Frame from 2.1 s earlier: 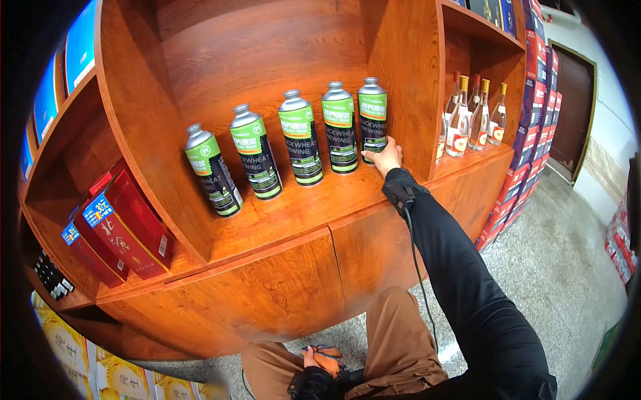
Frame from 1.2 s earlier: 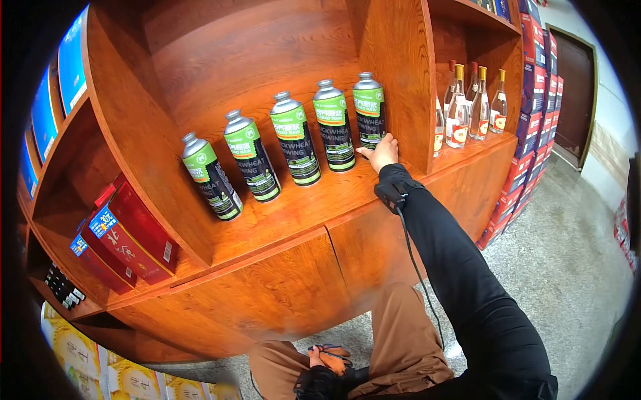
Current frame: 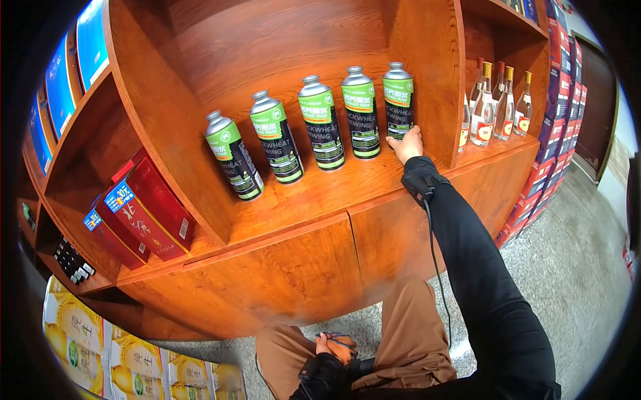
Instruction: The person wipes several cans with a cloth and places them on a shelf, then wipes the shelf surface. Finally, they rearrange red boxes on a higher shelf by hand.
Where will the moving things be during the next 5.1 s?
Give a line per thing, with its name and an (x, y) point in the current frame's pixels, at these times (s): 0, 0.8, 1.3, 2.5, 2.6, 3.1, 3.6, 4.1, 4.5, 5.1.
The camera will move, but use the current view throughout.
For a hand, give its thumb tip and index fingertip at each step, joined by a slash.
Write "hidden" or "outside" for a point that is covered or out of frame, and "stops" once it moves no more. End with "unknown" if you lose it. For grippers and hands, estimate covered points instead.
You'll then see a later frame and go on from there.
orange cloth with blue trim: (340, 347) (340, 346) (347, 325) (410, 180) (395, 184) (250, 230) (310, 210) (415, 178) (350, 212) (248, 248)
left hand: (321, 334)/(333, 335) (323, 333)/(331, 337) (318, 304)/(337, 301) (341, 339)/(344, 336) (345, 337)/(348, 335) (342, 337)/(344, 334) (339, 339)/(341, 335) (341, 339)/(343, 336) (362, 335)/(363, 332) (349, 342)/(349, 339)
right hand: (388, 139)/(414, 127) (392, 147)/(416, 131) (375, 272)/(370, 271) (390, 170)/(409, 152) (374, 175)/(394, 159) (233, 234)/(241, 212) (302, 219)/(301, 193) (406, 168)/(416, 154) (339, 205)/(342, 184) (246, 263)/(236, 228)

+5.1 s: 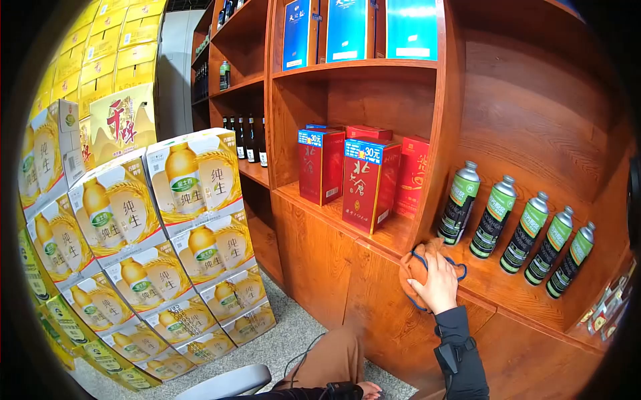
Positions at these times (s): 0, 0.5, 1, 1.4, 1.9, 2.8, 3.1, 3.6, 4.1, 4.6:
orange cloth with blue trim: (425, 274) (479, 301) (487, 311) (484, 314) (487, 315) (489, 316) (490, 315) (490, 316) (491, 311) (496, 301)
left hand: (378, 391)/(380, 390) (376, 392)/(379, 392) (403, 369)/(407, 364) (292, 300)/(316, 285) (185, 354)/(216, 345) (324, 332)/(321, 315) (322, 370)/(329, 355) (321, 364)/(327, 357) (318, 359)/(317, 354) (311, 360)/(311, 360)
right hand: (413, 282)/(431, 255) (470, 310)/(489, 287) (479, 314)/(503, 292) (477, 314)/(502, 292) (478, 311)/(505, 291) (483, 323)/(504, 297) (480, 324)/(505, 298) (480, 325)/(505, 300) (482, 322)/(503, 301) (490, 323)/(506, 302)

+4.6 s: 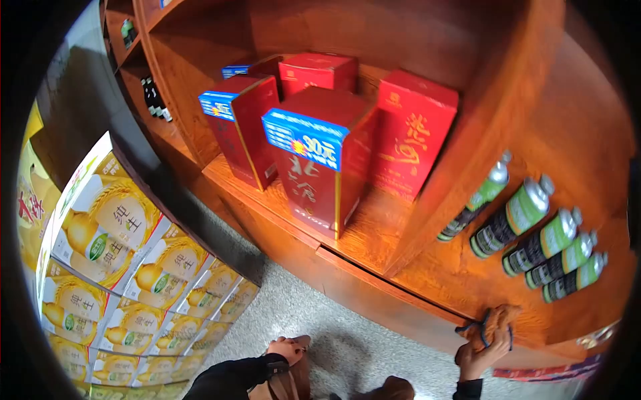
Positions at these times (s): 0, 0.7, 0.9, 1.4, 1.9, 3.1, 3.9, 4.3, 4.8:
orange cloth with blue trim: (490, 328) (221, 387) (209, 348) (336, 393) (534, 390) (472, 271) (469, 276) stops
red liquor box with blue price tag: (322, 160) (322, 160) (322, 160) (322, 160) (322, 160) (322, 160) (330, 158) (326, 158) (322, 179)
left hand: (300, 354)/(300, 350) (279, 345)/(286, 335) (222, 301)/(234, 283) outside/(332, 344) outside/(439, 384) (252, 309)/(251, 246) (353, 144)/(340, 90) (333, 163)/(334, 101) (305, 200)/(312, 127)
right hand: (479, 343)/(499, 328) outside/(239, 357) (227, 373)/(231, 315) (353, 376)/(297, 358) (541, 363)/(538, 328) (465, 291)/(469, 287) (415, 361)/(417, 354) (336, 306)/(380, 256) (279, 224)/(361, 153)

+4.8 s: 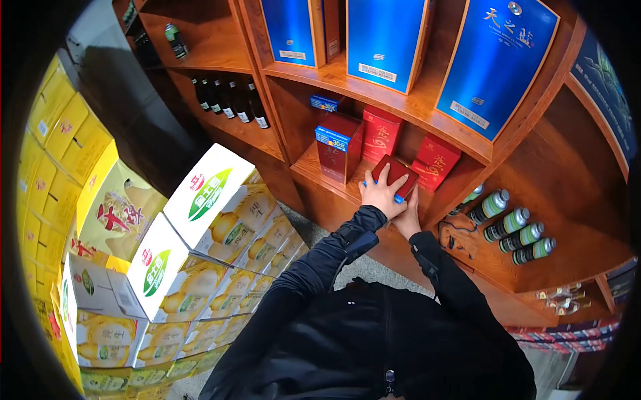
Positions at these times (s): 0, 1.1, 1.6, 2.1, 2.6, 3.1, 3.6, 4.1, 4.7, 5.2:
red liquor box with blue price tag: (392, 185) (394, 184) (392, 185) (394, 192) (393, 182) (393, 173) (395, 173) (397, 170) (392, 165) (391, 168)
left hand: (402, 205)/(405, 177) (409, 196)/(413, 170) (395, 200)/(402, 175) (355, 145)/(352, 121) (350, 149)/(353, 124) stops
right hand: (381, 211)/(418, 181) (391, 200)/(416, 177) (387, 209)/(420, 184) (385, 211)/(420, 185) (387, 198)/(420, 173) (390, 189)/(421, 161) (392, 187)/(419, 161) (392, 183)/(421, 158) (389, 173)/(406, 135) (388, 174)/(390, 137)

